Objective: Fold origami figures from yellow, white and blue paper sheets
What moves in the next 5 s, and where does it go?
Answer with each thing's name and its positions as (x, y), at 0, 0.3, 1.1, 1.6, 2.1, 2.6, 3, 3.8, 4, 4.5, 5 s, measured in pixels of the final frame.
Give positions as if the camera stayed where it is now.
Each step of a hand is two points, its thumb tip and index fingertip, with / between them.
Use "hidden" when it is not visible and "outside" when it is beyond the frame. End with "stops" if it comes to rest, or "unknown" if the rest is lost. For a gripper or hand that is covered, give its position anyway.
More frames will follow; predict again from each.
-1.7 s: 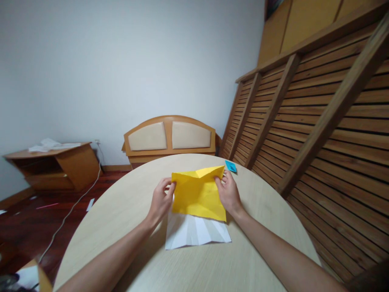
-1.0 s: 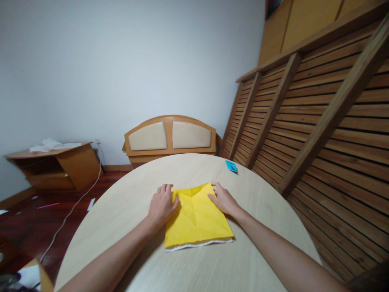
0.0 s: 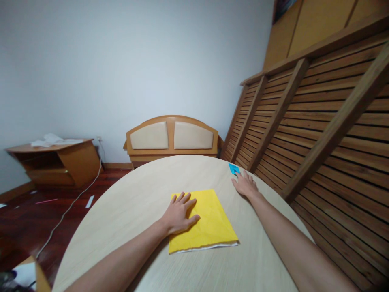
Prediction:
blue paper sheet: (235, 170) (230, 172) (195, 202) (194, 204) (195, 207) (195, 208) (196, 208) (198, 208) (197, 208) (196, 206) (198, 204)
left hand: (199, 218)/(197, 201) (192, 200)/(192, 192) (195, 196)/(194, 193) (194, 198)/(192, 193) (194, 199)/(191, 192) (195, 201)/(192, 192) (196, 201)/(192, 192) (189, 208)/(194, 199) (188, 206)/(193, 201) (188, 205)/(193, 201) (188, 193)/(192, 203)
right hand: (232, 179)/(235, 174) (236, 176)/(234, 174) (202, 202)/(199, 199) (200, 205)/(198, 203) (198, 206)/(199, 208) (200, 205)/(200, 206) (200, 205)/(199, 206) (200, 201)/(198, 203) (199, 203)/(197, 203) (200, 203)/(200, 205) (206, 196)/(204, 197)

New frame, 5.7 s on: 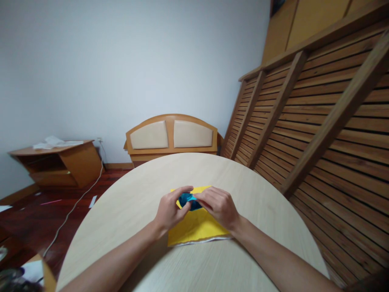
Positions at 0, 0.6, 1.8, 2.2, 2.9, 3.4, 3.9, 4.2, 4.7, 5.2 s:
blue paper sheet: (190, 201) (188, 200) (188, 197) (188, 197) (189, 190) (193, 190) (191, 210) (189, 208) (193, 209) (195, 205)
left hand: (189, 202)/(194, 193) (186, 188)/(185, 191) (183, 187)/(180, 192) (187, 191)/(183, 194) (186, 189)/(180, 188) (186, 196)/(183, 182) (185, 193)/(187, 192) (183, 192)/(183, 191) (183, 197)/(190, 192) (185, 192)/(184, 187)
right hand: (197, 200)/(193, 199) (201, 199)/(196, 200) (197, 205)/(197, 205) (196, 202)/(197, 204) (206, 190)/(203, 188) (208, 186)/(207, 185) (194, 204)/(193, 189) (194, 201)/(191, 191) (197, 193)/(196, 193) (200, 193)/(194, 194)

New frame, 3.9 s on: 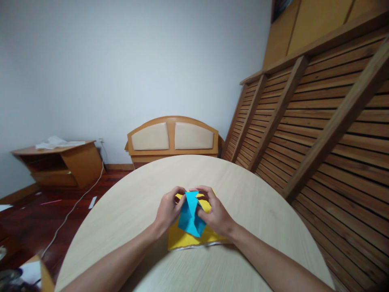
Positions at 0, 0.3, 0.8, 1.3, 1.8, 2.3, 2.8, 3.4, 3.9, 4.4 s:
blue paper sheet: (192, 213) (190, 211) (194, 212) (195, 208) (198, 205) (194, 200) (200, 194) (196, 194) (192, 195) (197, 214)
left hand: (186, 196)/(188, 194) (183, 195)/(184, 194) (184, 200)/(191, 195) (186, 195)/(185, 189) (190, 199)/(190, 193) (189, 197)/(188, 190) (187, 190)/(189, 194) (184, 192)/(183, 197) (178, 188)/(178, 191) (176, 204)/(174, 199)
right hand: (195, 207)/(194, 191) (195, 204)/(192, 194) (198, 196)/(197, 195) (201, 196)/(195, 196) (195, 203)/(195, 196) (204, 190)/(204, 195) (215, 179)/(214, 183) (198, 214)/(189, 207) (214, 203)/(201, 203) (227, 216)/(216, 220)

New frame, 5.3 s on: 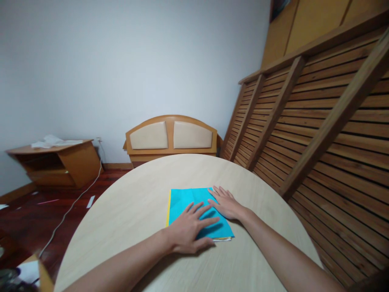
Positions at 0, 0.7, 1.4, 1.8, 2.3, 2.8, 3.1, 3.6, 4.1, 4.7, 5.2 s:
yellow paper sheet: (168, 211) (125, 185) (139, 181) stops
blue paper sheet: (196, 210) (140, 174) (139, 178) (139, 178) (139, 178) (139, 178) (138, 176) (139, 174) (194, 187) (201, 200) (196, 207)
left hand: (211, 240)/(218, 219) (162, 176)/(160, 173) (191, 199)/(192, 192) (191, 199)/(193, 191) (190, 197)/(193, 192) (155, 182)/(149, 173) (153, 181)/(148, 177) (151, 176)/(152, 177) (197, 205)/(199, 205) (201, 208)/(202, 216) (190, 199)/(189, 189)
right hand: (208, 200)/(209, 189) (206, 184)/(209, 177) (194, 199)/(193, 189) unknown

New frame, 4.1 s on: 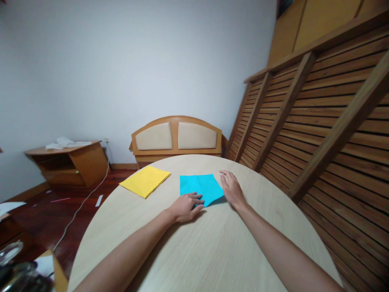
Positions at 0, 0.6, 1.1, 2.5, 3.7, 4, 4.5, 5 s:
blue paper sheet: (201, 189) (209, 202) (203, 209) (204, 208) (205, 205) (204, 205) (203, 205) (201, 203)
left hand: (204, 207)/(205, 207) (208, 210)/(208, 218) (196, 201)/(195, 191) (200, 203)/(197, 191) (201, 230)/(203, 204) (201, 230)/(202, 204) (198, 234)/(200, 208) (189, 217)/(189, 214)
right hand: (222, 175)/(218, 172) (206, 194)/(204, 187) (204, 198)/(205, 188) (203, 212)/(201, 195) (213, 214)/(209, 197) (212, 227)/(204, 203) (213, 228)/(205, 206) (215, 222)/(209, 205)

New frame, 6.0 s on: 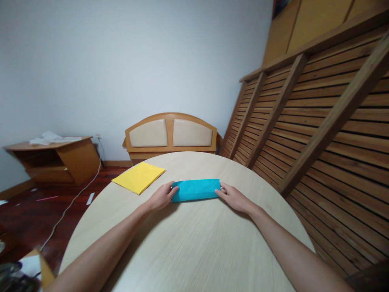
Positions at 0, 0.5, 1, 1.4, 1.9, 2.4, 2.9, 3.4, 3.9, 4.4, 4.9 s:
blue paper sheet: (196, 190) (195, 191) (195, 194) (197, 195) (198, 198) (197, 199) (196, 200) (198, 200) (196, 199) (195, 203) (192, 201)
left hand: (180, 186)/(177, 192) (179, 185)/(175, 190) (177, 187)/(175, 182) (188, 196)/(188, 181) (196, 206)/(196, 194) (194, 206)/(194, 194) (193, 209)/(195, 195) (192, 207)/(195, 194) (195, 212)/(195, 197) (187, 205)/(192, 204) (188, 208)/(189, 205)
right hand: (215, 190)/(217, 194) (215, 192)/(212, 184) (214, 191)/(211, 185) (214, 191)/(211, 183) (193, 205)/(191, 190) (204, 199)/(205, 188) (196, 207)/(195, 193) (202, 203)/(200, 191) (198, 210)/(195, 200) (197, 229)/(190, 205) (200, 221)/(192, 211)

